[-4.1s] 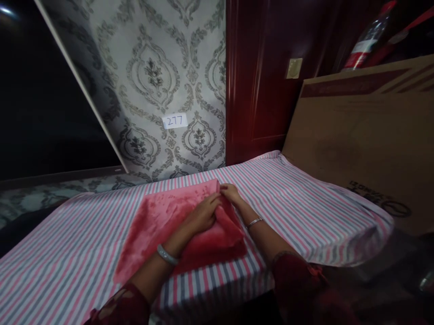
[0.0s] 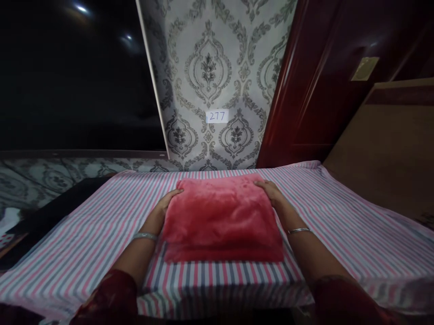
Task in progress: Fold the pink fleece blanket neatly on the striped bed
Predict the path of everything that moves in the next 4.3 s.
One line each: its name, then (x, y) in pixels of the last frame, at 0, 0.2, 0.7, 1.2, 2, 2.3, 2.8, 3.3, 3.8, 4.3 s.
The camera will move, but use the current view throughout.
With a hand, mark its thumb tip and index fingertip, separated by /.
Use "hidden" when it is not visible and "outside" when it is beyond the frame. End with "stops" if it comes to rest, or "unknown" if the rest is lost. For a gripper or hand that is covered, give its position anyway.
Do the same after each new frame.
right hand: (252, 184)/(249, 184) (251, 190)/(251, 190) (252, 187)/(245, 191) (251, 187)/(250, 189) (258, 199)/(258, 190) (262, 222)/(263, 202) (265, 227)/(263, 210) (226, 202)/(228, 187) (224, 207)/(226, 194) (256, 230)/(253, 215)

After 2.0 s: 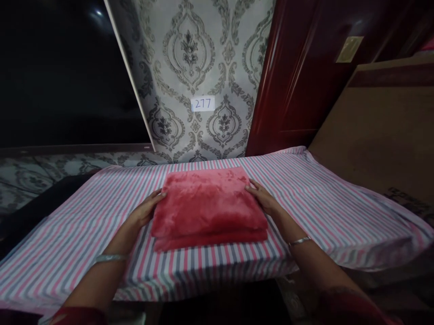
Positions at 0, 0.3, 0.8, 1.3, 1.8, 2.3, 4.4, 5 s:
right hand: (244, 186)/(246, 178) (248, 208)/(250, 189) (250, 213)/(250, 196) (214, 191)/(215, 177) (212, 197)/(214, 184) (243, 216)/(239, 202) (245, 196)/(240, 188) (246, 184)/(244, 175)

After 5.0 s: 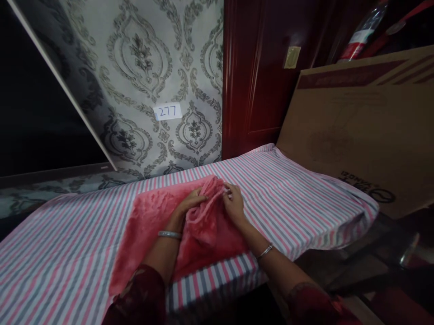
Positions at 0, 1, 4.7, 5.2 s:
right hand: (224, 193)/(221, 183) (209, 204)/(210, 201) (216, 201)/(210, 198) (206, 216)/(200, 213)

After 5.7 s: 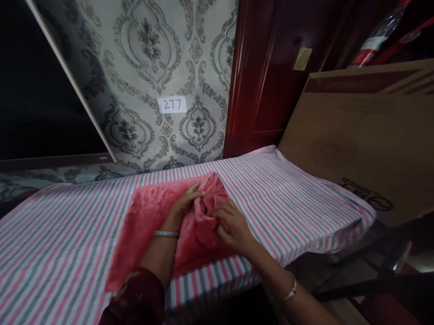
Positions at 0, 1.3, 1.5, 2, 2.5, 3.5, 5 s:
pink fleece blanket: (177, 219) (183, 228) stops
right hand: (220, 226)/(210, 222) (244, 223)/(240, 208) (210, 223)/(210, 201) (212, 224)/(212, 206) (198, 191)/(198, 179) (191, 193)/(193, 181) (192, 232)/(188, 214)

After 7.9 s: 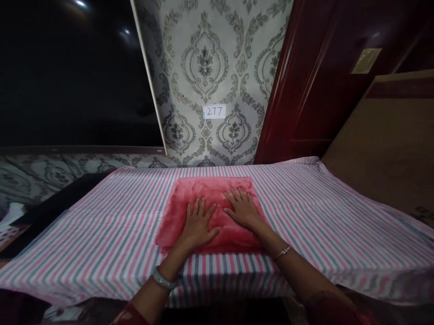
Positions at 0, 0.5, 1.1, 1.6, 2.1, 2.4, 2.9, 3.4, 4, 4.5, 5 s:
left hand: (219, 228)/(214, 205) (218, 228)/(216, 206) (201, 180)/(197, 172) (197, 184)/(191, 181) (233, 235)/(230, 210) (233, 239)/(231, 213) (237, 246)/(235, 219) (231, 266)/(232, 236) (210, 251)/(208, 224) (205, 248)/(206, 224) (242, 250)/(241, 221)
right hand: (224, 208)/(224, 193) (226, 187)/(229, 180) (227, 189)/(230, 181) (227, 188)/(230, 181) (227, 189)/(230, 181) (211, 190)/(210, 180) (208, 191)/(207, 183) (208, 187)/(207, 179) (183, 195)/(180, 186) (182, 185)/(182, 181) (219, 197)/(216, 187)

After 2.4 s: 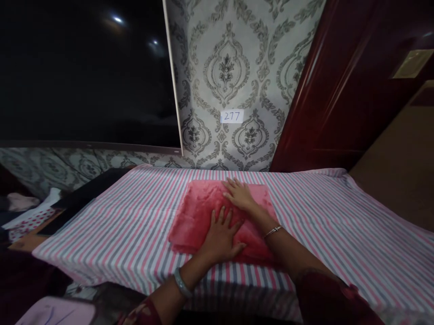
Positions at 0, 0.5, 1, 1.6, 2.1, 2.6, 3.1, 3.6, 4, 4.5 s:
left hand: (245, 246)/(244, 219) (249, 254)/(247, 225) (241, 274)/(244, 243) (219, 255)/(220, 227) (214, 250)/(218, 226) (253, 259)/(254, 229) (251, 265)/(257, 235) (248, 260)/(257, 235) (227, 232)/(226, 214) (226, 238)/(223, 218)
right hand: (224, 193)/(223, 183) (221, 194)/(220, 186) (221, 190)/(221, 182) (195, 196)/(194, 186) (196, 186)/(196, 182) (232, 201)/(229, 191) (237, 189)/(234, 184) (244, 191)/(243, 181) (250, 231)/(247, 215) (264, 241)/(258, 223)

